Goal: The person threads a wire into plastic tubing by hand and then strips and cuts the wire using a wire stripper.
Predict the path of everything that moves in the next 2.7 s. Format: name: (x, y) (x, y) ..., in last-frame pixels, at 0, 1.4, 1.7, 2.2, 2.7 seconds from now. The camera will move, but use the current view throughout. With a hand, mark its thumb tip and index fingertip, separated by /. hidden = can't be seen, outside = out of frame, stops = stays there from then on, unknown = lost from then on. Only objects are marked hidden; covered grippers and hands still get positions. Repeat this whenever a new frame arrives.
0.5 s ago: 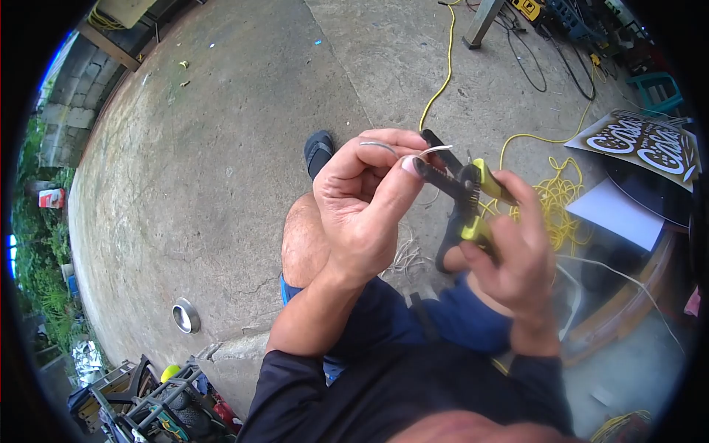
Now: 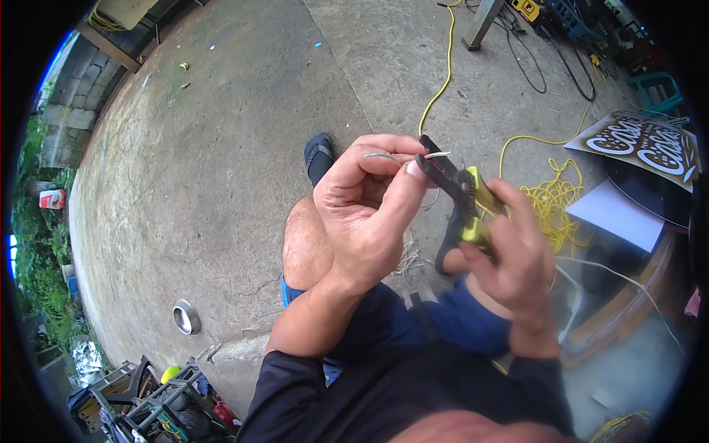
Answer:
thin white wire: (408, 162) (411, 162) (412, 162) (412, 166) (403, 177)
left hand: (414, 168)/(405, 180) (421, 169)/(404, 176) (419, 169)/(406, 177) (432, 176)/(417, 149) (447, 181)/(428, 147)
right hand: (458, 244)/(489, 232) (457, 249)/(474, 228) (459, 247)/(476, 228) (460, 244)/(491, 207) (457, 234)/(461, 185)

